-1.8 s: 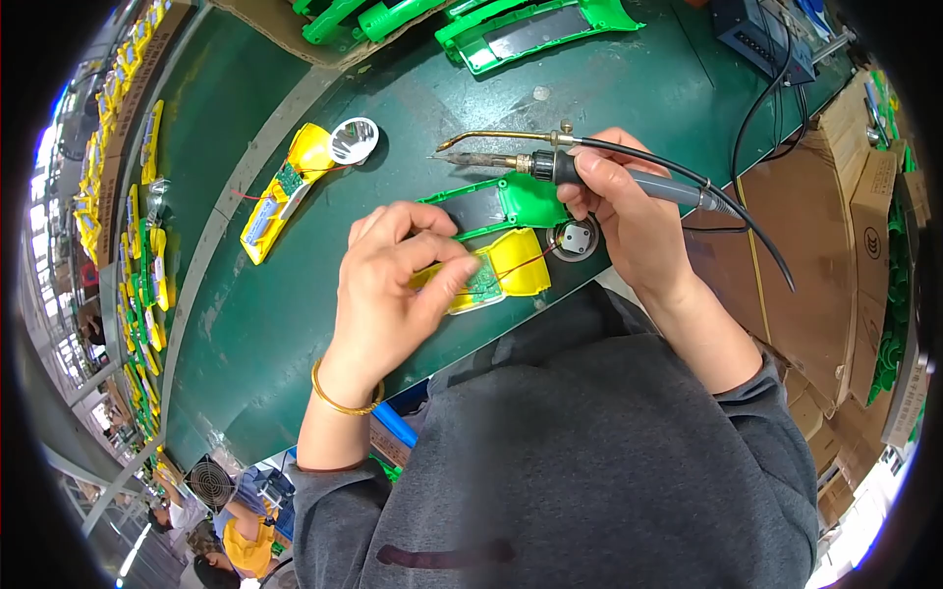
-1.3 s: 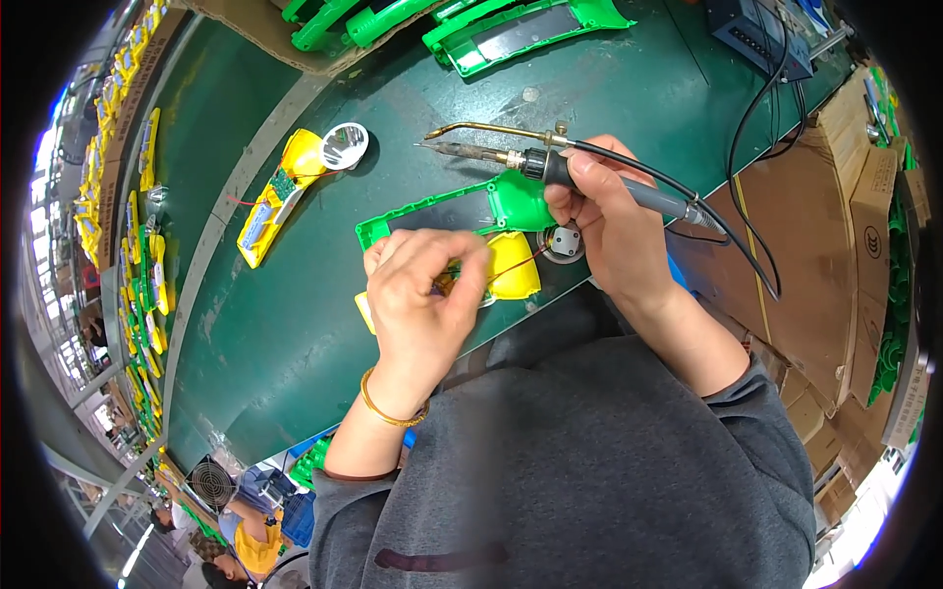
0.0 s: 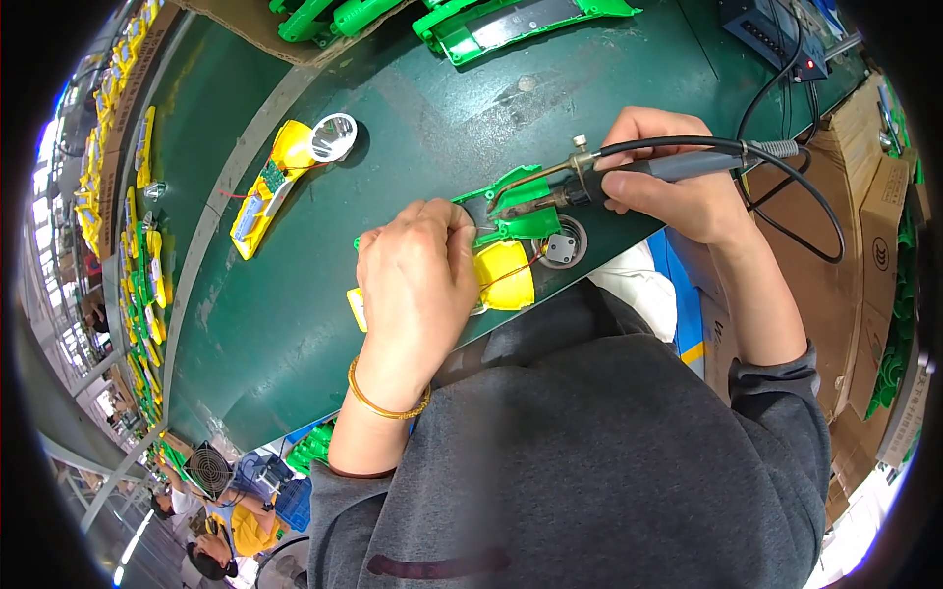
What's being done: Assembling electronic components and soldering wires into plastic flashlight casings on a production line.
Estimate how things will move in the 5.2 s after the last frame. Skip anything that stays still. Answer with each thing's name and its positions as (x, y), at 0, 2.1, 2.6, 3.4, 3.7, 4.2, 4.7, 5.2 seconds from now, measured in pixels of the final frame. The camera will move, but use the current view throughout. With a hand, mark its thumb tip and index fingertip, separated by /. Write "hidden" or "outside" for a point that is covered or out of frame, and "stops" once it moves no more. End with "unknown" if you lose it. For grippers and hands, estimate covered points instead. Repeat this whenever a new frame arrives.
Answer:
soldering iron with solder feed tube: (601, 183) (622, 168) (578, 177) (604, 157) (597, 134) (609, 138) (637, 114) (649, 113)
green flashlight casing with solar panel: (471, 214) (470, 206) (466, 206) (463, 207) (461, 202) (446, 206) (457, 226) (155, 113)
yellow flashlight casing with circuit board: (483, 280) (483, 280) (483, 280) (483, 280) (483, 280) (483, 280) (457, 272) (166, 120)
left hand: (461, 232)/(458, 235) (459, 225)/(454, 230) (456, 225)/(452, 229) (450, 223)/(447, 226) (446, 218)/(444, 224) (392, 210)/(390, 187) (440, 302)/(434, 251) (177, 150)/(149, 136)
right hand: (607, 186)/(613, 171) (621, 168)/(625, 157) (584, 178)/(588, 165) (620, 143)/(614, 143) (624, 117)/(607, 126) (640, 124)/(618, 129) (653, 108)/(640, 102) (665, 105)/(652, 94)

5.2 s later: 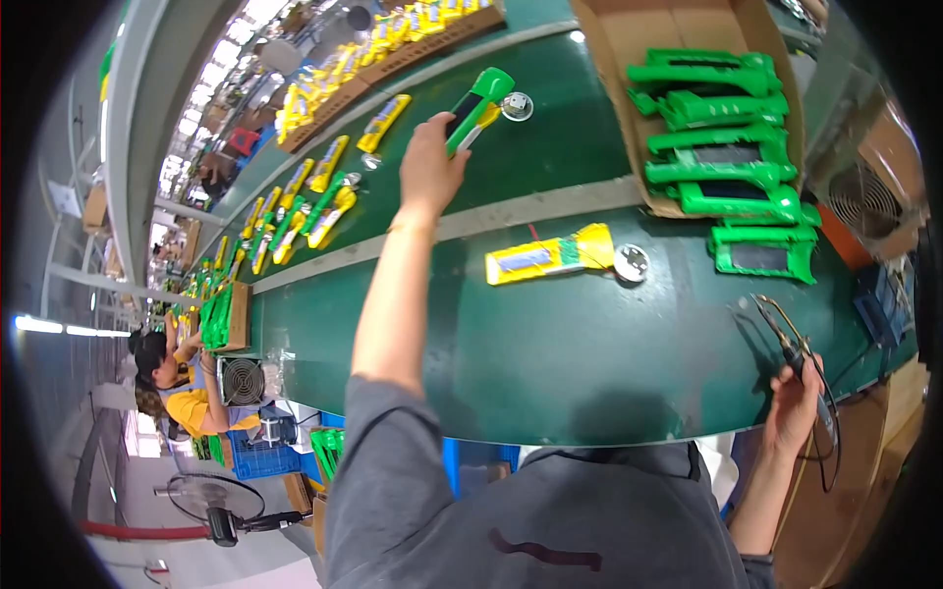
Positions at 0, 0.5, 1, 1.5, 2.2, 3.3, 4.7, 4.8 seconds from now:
soldering iron with solder feed tube: (799, 364) (786, 355) (701, 391) (700, 361) (747, 404) (723, 446) (748, 443) (755, 440)
green flashlight casing with solar panel: (471, 109) (450, 123) stops
yellow flashlight casing with circuit board: (479, 125) (444, 149) stops
yellow flashlight casing with circuit board: (551, 256) (551, 256) (643, 375) (644, 373) (646, 370) hidden (674, 364) (676, 363)
left hand: (469, 156)/(455, 123) (530, 255)/(522, 209) (618, 405)/(626, 371) (628, 380)/(636, 364) (652, 382)/(660, 379) unknown
right hand: (810, 362)/(806, 351) (800, 353)/(794, 347) (718, 394)/(713, 378) (711, 368)/(704, 356) (761, 416)/(756, 400) (714, 457)/(731, 439) (739, 451)/(756, 438) (748, 449)/(762, 438)

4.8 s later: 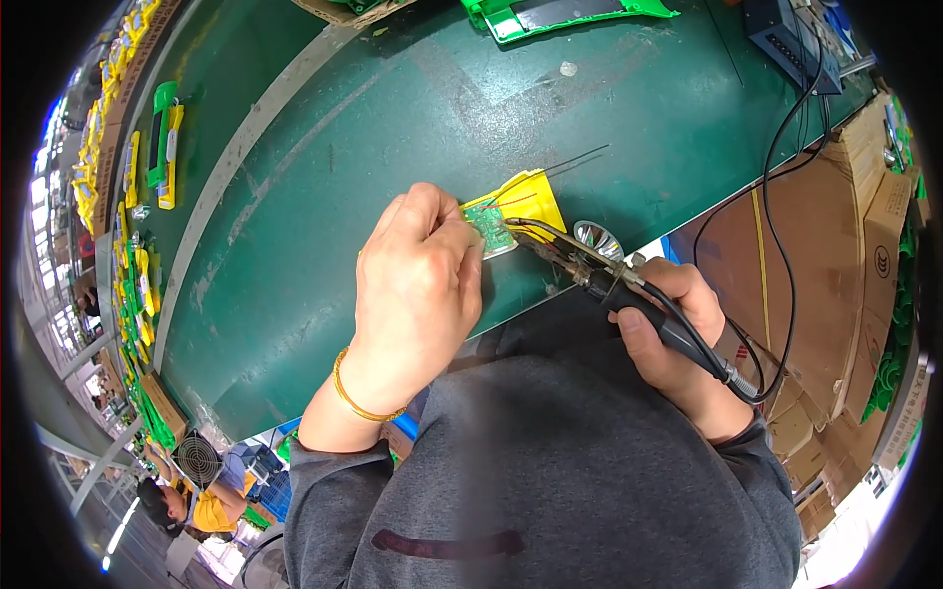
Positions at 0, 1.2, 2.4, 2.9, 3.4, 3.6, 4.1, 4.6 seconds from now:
soldering iron with solder feed tube: (626, 299) (637, 287) (574, 147) (729, 155) (728, 180) (716, 183) (715, 199) (721, 199)
yellow flashlight casing with circuit board: (471, 225) (497, 211) (543, 193) (552, 182) (563, 177) (566, 171) (580, 166) (588, 159)
left hand: (464, 252)/(461, 252) (489, 232)/(486, 224) (511, 243)/(528, 223) (535, 227)/(546, 207) (552, 211)/(550, 204) (554, 207)/(553, 200) (568, 200)/(567, 198) (577, 194)/(576, 192)
right hand: (619, 318)/(638, 292) (634, 299)/(650, 276) (591, 149)/(576, 133) (759, 164)/(748, 142) (733, 185)/(741, 171) (725, 194)/(732, 176) (727, 214)/(735, 190) (736, 210)/(743, 190)

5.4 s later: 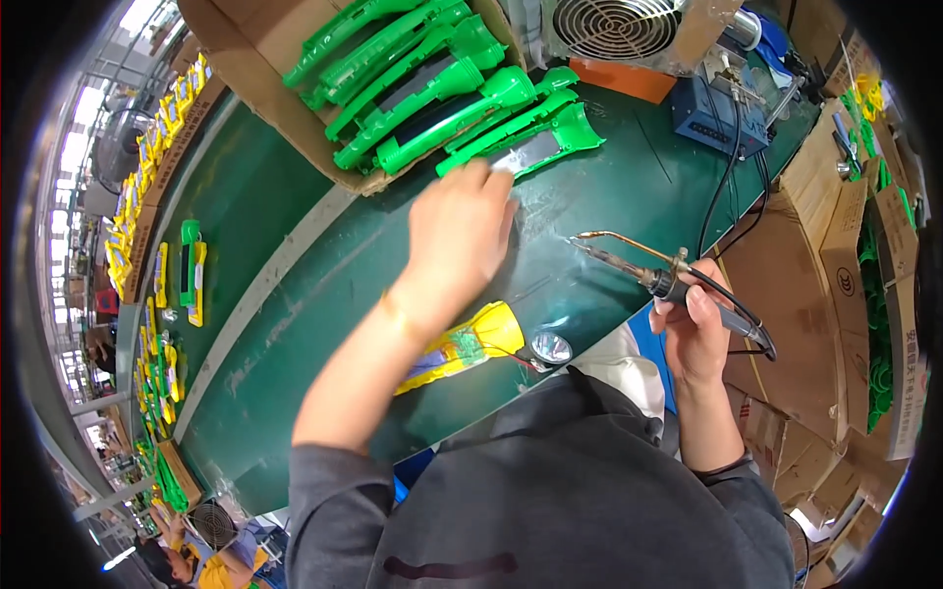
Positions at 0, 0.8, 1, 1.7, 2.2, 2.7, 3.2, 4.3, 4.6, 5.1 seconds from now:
soldering iron with solder feed tube: (678, 289) (676, 267) (660, 258) (545, 221) (546, 239) (542, 279) (536, 285) (544, 271) (575, 242) (610, 224)
green flashlight casing with solar panel: (528, 153) (452, 294) (469, 280) (457, 282) (479, 286) (479, 298) (493, 297) (499, 288) (507, 283) (521, 271)
left hand: (500, 200)/(498, 195) (525, 302)/(527, 294) (493, 305)/(494, 297) (515, 368)/(530, 360) (416, 316)/(411, 309) (436, 332)/(436, 335) (442, 316)/(437, 322) (446, 307)/(444, 316) (448, 303)/(447, 310) (451, 291)/(443, 282)
right hand: (696, 288)/(683, 278) (702, 265)/(676, 254) (683, 252)/(657, 247) (567, 209)/(550, 217) (562, 232)/(550, 235) (552, 278)/(552, 267) (543, 287)/(545, 275) (544, 271)/(554, 264) (581, 240)/(582, 234) (620, 217)/(615, 217)

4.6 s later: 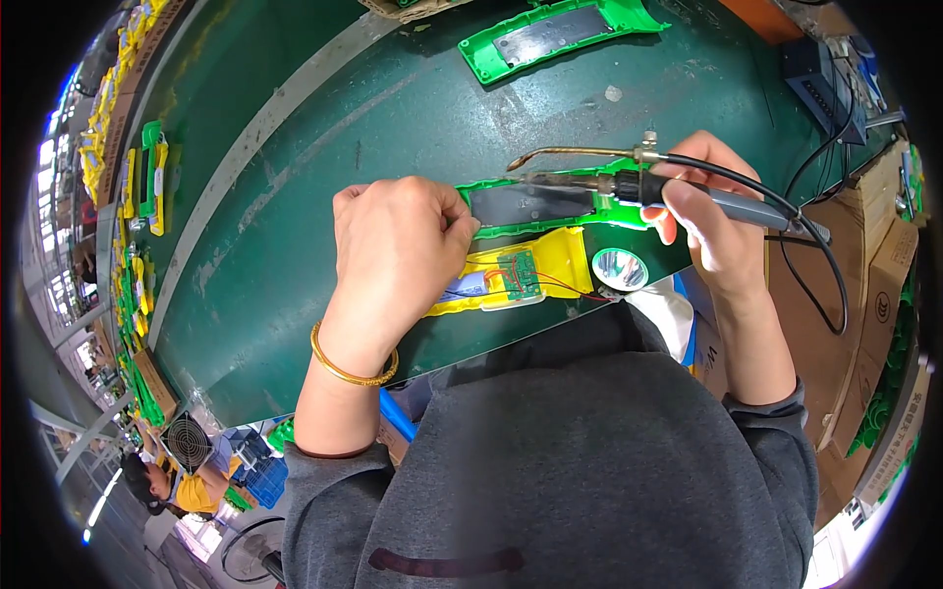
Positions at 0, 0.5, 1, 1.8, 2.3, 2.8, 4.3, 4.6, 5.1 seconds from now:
soldering iron with solder feed tube: (648, 188) (693, 179) (655, 156) (748, 159) (719, 164) (726, 158) (752, 129) (752, 118) (749, 116)
green flashlight casing with solar panel: (533, 203) (562, 193) (574, 175) (585, 166) (594, 159) (617, 156) (610, 153) (569, 156) (593, 131)
left hand: (458, 222)/(456, 230) (467, 212)/(457, 197) (561, 243)/(564, 226) (574, 188)/(570, 194) (581, 179)/(572, 181) (600, 175)/(590, 177) (550, 162)/(545, 136) (495, 204)/(486, 189) (507, 173)/(508, 146)
right hand: (658, 189)/(658, 180) (710, 177)/(699, 171) (685, 158)/(658, 150) (773, 155)/(752, 150) (729, 179)/(735, 166) (737, 171)/(742, 155) (769, 126)/(752, 125) (768, 112)/(749, 109) (767, 113)/(747, 112)

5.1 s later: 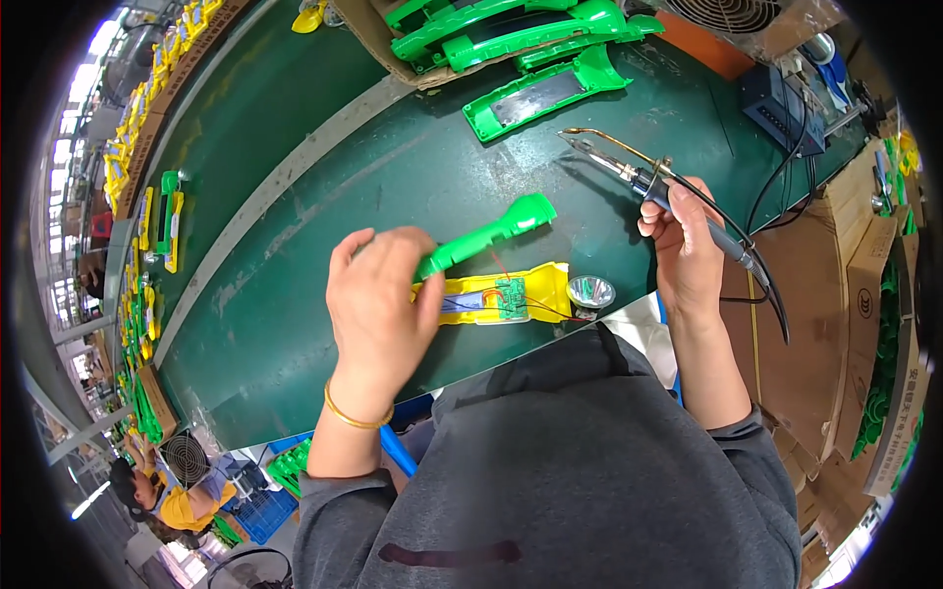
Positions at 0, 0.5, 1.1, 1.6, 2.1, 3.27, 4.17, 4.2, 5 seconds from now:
soldering iron with solder feed tube: (663, 193) (656, 197) (679, 198) (747, 175) (842, 170) (849, 78) hidden hidden hidden
yellow flashlight casing with circuit board: (495, 297) (497, 304) (240, 123) (208, 136) stops
green flashlight casing with solar panel: (471, 243) (481, 272) (224, 122) (195, 126) stops
left hand: (430, 269)/(426, 249) (461, 315)/(455, 275) (246, 148)/(219, 141) (323, 285)/(328, 301) (365, 316)/(371, 316) (430, 339)/(442, 330) (408, 292)/(409, 295) (409, 277)/(408, 287) (157, 122)/(169, 122)
right hand: (681, 186)/(663, 188) (662, 186)/(652, 185) (692, 199)/(686, 194) (749, 174)/(748, 171) (833, 156)/(843, 159) (865, 105)/(839, 80) (872, 97)/(867, 101) unknown

